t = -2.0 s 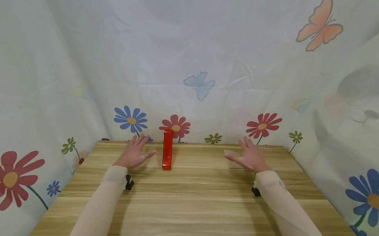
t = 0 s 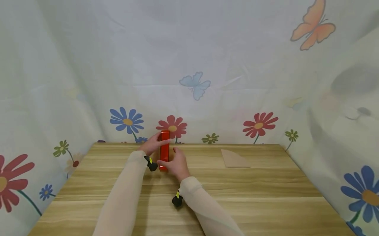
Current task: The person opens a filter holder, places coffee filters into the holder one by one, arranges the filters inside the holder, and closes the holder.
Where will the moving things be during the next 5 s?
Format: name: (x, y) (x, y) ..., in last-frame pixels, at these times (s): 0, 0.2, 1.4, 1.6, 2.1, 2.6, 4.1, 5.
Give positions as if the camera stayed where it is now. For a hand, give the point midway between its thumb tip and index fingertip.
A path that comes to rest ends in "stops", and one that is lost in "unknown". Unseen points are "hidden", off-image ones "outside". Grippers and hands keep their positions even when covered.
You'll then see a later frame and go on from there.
orange filter holder with hinged lid: (165, 151) (165, 151) (166, 152) (167, 152) (174, 152) (183, 159) (185, 174) (180, 176)
left hand: (173, 136) (174, 137) (173, 138) (173, 139) (177, 142) (181, 155) (183, 173) (179, 175)
right hand: (170, 152) (168, 152) (166, 155) (168, 154) (179, 154) (189, 160) (191, 175) (186, 177)

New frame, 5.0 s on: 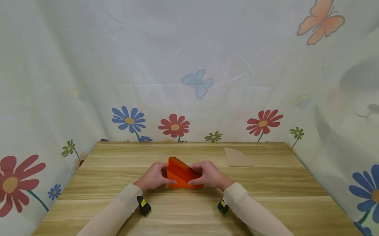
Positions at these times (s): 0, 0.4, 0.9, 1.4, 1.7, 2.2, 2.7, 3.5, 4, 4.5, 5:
right hand: (189, 176) (183, 167) (172, 165) (176, 161) (188, 157) (207, 155) (217, 158) (225, 163) (226, 163) (234, 147) (237, 150)

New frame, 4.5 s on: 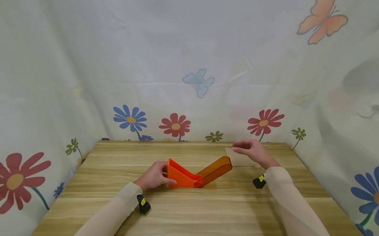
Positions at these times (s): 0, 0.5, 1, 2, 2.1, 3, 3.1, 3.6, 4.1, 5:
right hand: (235, 146) (238, 150) (240, 154) stops

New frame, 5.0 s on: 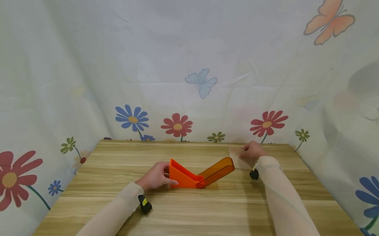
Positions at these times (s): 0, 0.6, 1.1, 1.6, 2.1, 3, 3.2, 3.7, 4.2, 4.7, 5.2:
brown paper coffee filter: (239, 158) (242, 155) (237, 148) (225, 144) (208, 148) (193, 164) (191, 166) (187, 169) (186, 171) stops
right hand: (244, 155) (243, 150) (242, 146) (229, 143) (212, 146) (196, 161) (194, 163) (190, 168) (190, 170) (189, 171) (187, 172)

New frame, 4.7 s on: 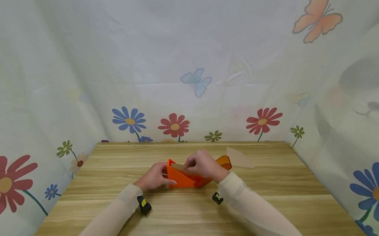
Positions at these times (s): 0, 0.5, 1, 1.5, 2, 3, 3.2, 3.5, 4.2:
right hand: (188, 169) (185, 171) (185, 172) (186, 173) (188, 172) (232, 140) (238, 150) (240, 158) (239, 155)

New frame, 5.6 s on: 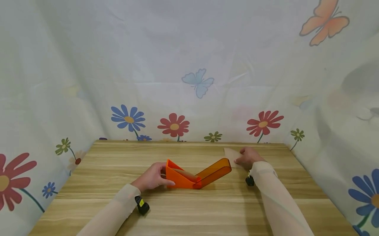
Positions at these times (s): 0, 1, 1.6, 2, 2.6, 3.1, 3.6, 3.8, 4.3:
brown paper coffee filter: (233, 157) (234, 157) (237, 156) (238, 154) (231, 146) (218, 142) (206, 149) (201, 152) (192, 158)
right hand: (240, 156) (239, 156) (243, 153) (241, 150) (236, 146) (223, 143) (211, 147) (205, 150) (197, 157)

